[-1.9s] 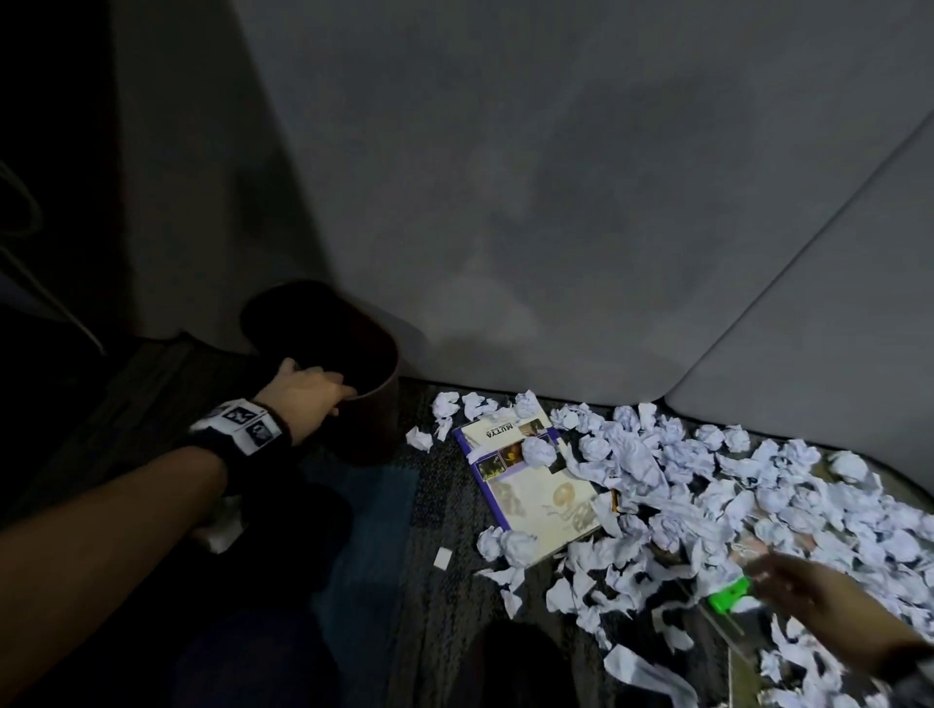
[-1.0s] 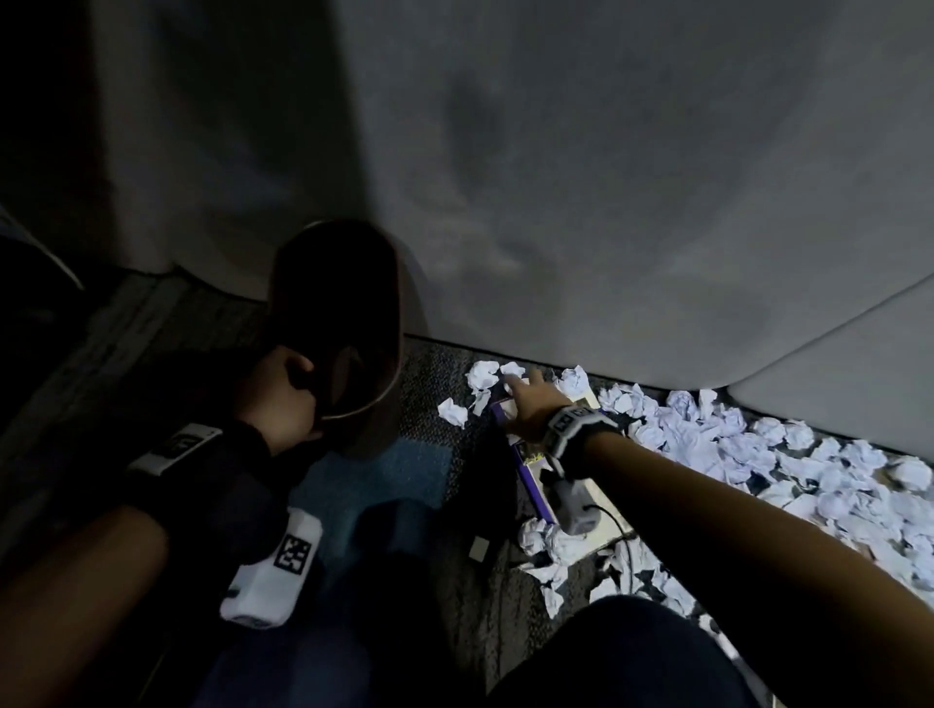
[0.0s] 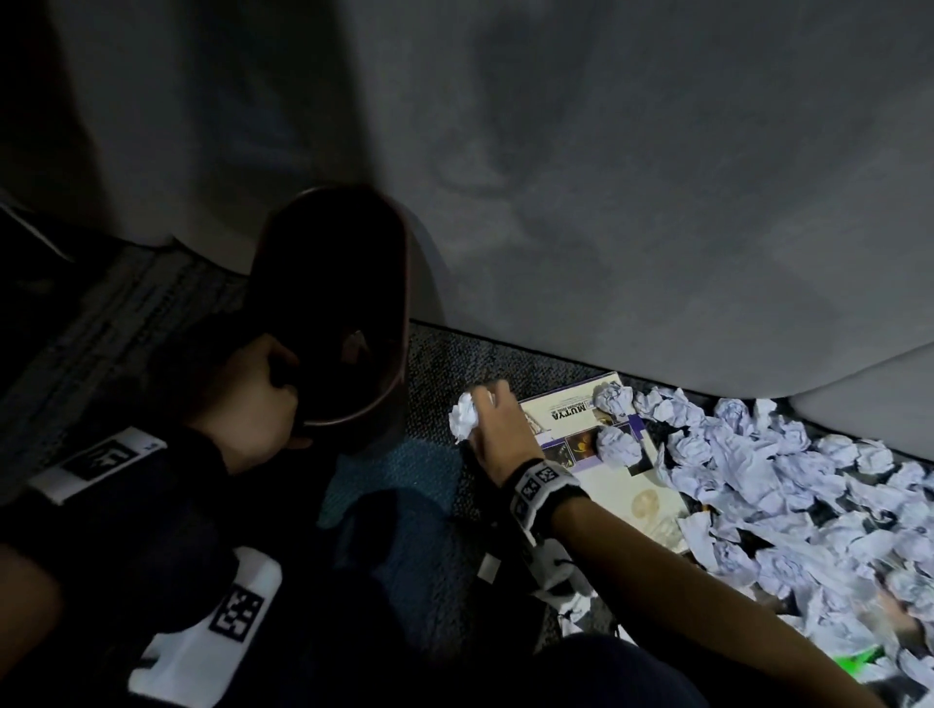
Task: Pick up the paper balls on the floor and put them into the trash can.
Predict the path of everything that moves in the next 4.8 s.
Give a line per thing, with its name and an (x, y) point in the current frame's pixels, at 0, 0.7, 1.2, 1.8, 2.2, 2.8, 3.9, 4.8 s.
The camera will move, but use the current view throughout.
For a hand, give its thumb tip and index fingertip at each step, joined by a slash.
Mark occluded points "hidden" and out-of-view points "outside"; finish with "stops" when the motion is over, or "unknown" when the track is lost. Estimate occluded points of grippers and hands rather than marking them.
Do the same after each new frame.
dark brown trash can: (330, 307) (328, 308) (399, 315) (419, 350) (414, 351) (398, 334) (409, 338) (488, 368)
bunch of white paper balls: (466, 416) (494, 373) (366, 362) (396, 395) (401, 392) (405, 386) (415, 380) (449, 390)
bunch of white paper balls: (619, 447) (619, 447) (619, 447) (619, 447) (612, 402) hidden (694, 400) (704, 371)
left hand: (278, 386)/(300, 365) (273, 386)/(301, 362) (307, 391)/(345, 358) (315, 386)/(349, 330) (311, 392)/(355, 338) (305, 376)/(358, 318) (306, 378)/(342, 331) (393, 390)/(429, 334)
right hand: (472, 435)/(471, 409) (480, 384)/(495, 375) (327, 288)/(371, 307) (525, 459)/(533, 435) (591, 441)/(601, 417) (618, 405)/(621, 396) (698, 407)/(696, 407) (703, 366)/(693, 371)

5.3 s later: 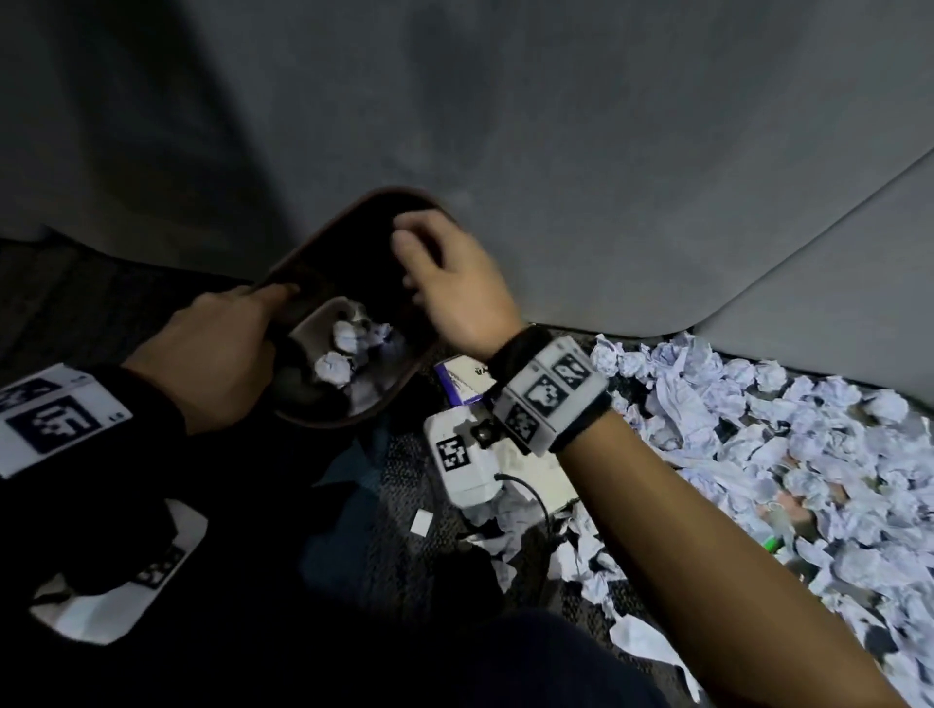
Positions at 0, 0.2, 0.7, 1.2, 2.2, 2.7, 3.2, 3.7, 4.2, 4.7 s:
dark brown trash can: (358, 307) (370, 309) (384, 324) (443, 341) (873, 495) outside outside outside outside outside
bunch of white paper balls: (334, 368) (334, 371) (334, 386) (366, 404) hidden hidden hidden hidden hidden hidden
bunch of white paper balls: (358, 334) (363, 335) (374, 344) (414, 359) hidden hidden hidden hidden hidden hidden
bunch of white paper balls: (504, 514) (504, 514) (497, 530) (594, 325) hidden hidden hidden hidden hidden hidden
handful of crumpled white paper: hidden hidden hidden hidden hidden hidden (700, 399) (691, 387) (693, 404) (883, 385)
left hand: (275, 340)/(303, 282) (262, 350)/(297, 287) (288, 368)/(314, 302) (345, 363)/(376, 304) (718, 382)/(810, 400) (705, 525)/(678, 439) (732, 447)/(683, 342) (717, 456)/(697, 366) (690, 432)/(697, 390) (887, 413)/(880, 385)
right hand: (397, 232)/(392, 229) (481, 402)/(487, 370) (488, 569)/(482, 529) (548, 316)/(552, 294) outside outside outside outside outside outside

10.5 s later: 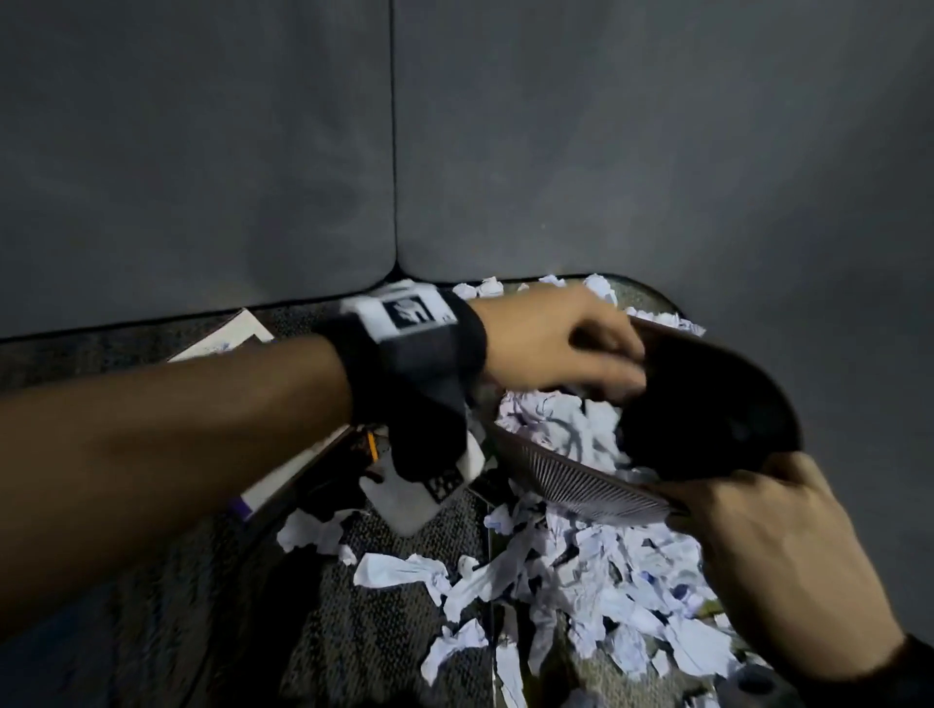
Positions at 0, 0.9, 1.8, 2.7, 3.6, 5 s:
dark brown trash can: hidden hidden hidden (664, 455) hidden (186, 311)
crumpled white paper scrap: (379, 371) (379, 371) (379, 371) (379, 371) (379, 371) (360, 359)

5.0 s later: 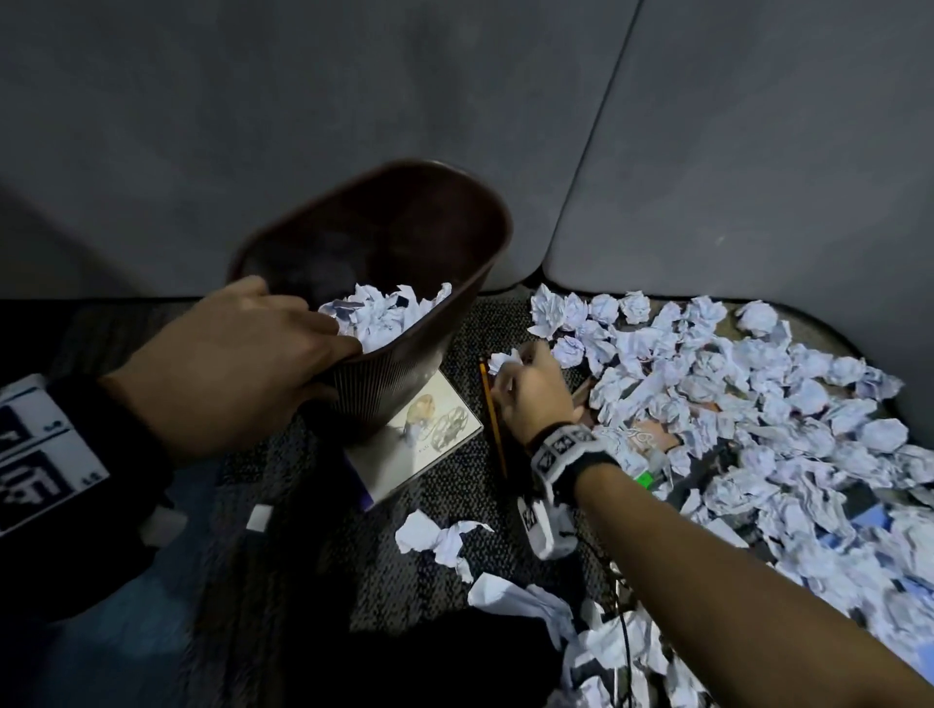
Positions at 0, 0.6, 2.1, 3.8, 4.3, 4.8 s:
dark brown trash can: (376, 289) (401, 282) (438, 275) hidden hidden (456, 283)
crumpled white paper scrap: (505, 362) (525, 204) hidden hidden hidden hidden
crumpled white paper wad: (549, 311) (549, 311) (598, 303) hidden hidden hidden
crumpled white paper strip: hidden hidden hidden (621, 408) (583, 395) (562, 421)
left hand: (319, 402)/(327, 374) (345, 425)/(365, 392) (385, 402)/(397, 402) unknown
right hand: (503, 389)/(503, 390) (523, 219)/(530, 215) (598, 323)/(606, 305) (606, 388)/(638, 329) (565, 447)/(598, 377) (610, 412)/(612, 401)

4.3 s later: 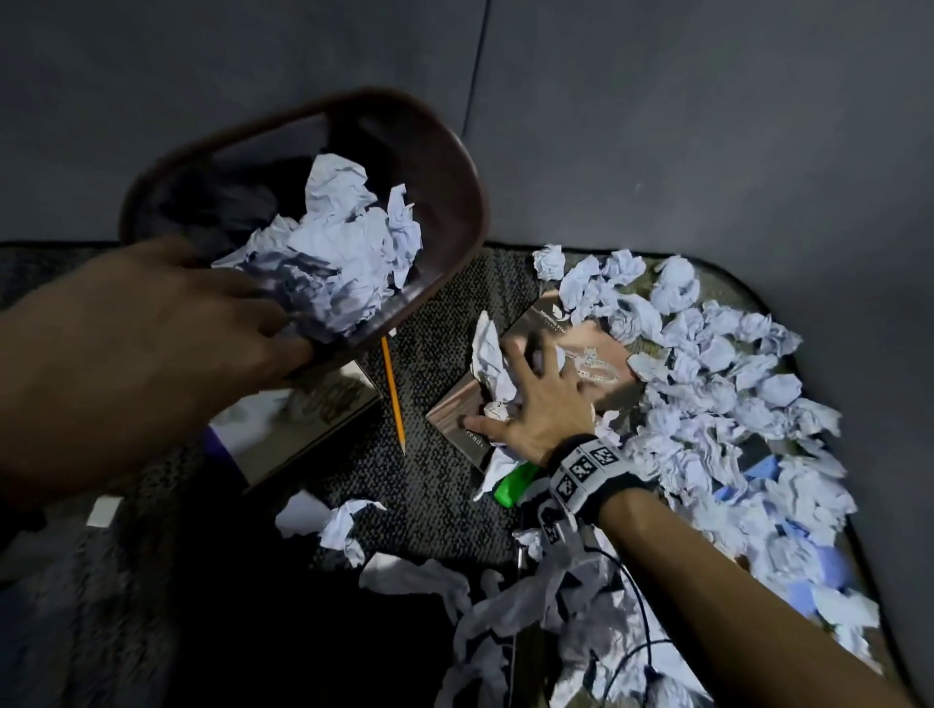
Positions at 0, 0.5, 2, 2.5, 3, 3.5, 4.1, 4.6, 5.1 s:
dark brown trash can: hidden (308, 224) (295, 245) (343, 264) (329, 254) (336, 253) (333, 248) (329, 240) (327, 243)
crumpled white paper strip: (492, 358) (471, 385) (304, 244) hidden hidden hidden hidden hidden hidden
small white paper ball: hidden hidden hidden (520, 403) (587, 391) (556, 402) (539, 413) (501, 398) (507, 401)
right hand: (466, 414)/(508, 338) (519, 375)/(522, 363) (279, 238)/(255, 162) (486, 429)/(536, 377) (563, 406)/(579, 366) (483, 446)/(488, 408) (492, 456)/(549, 364) (561, 416)/(557, 379) (508, 367)/(522, 363)

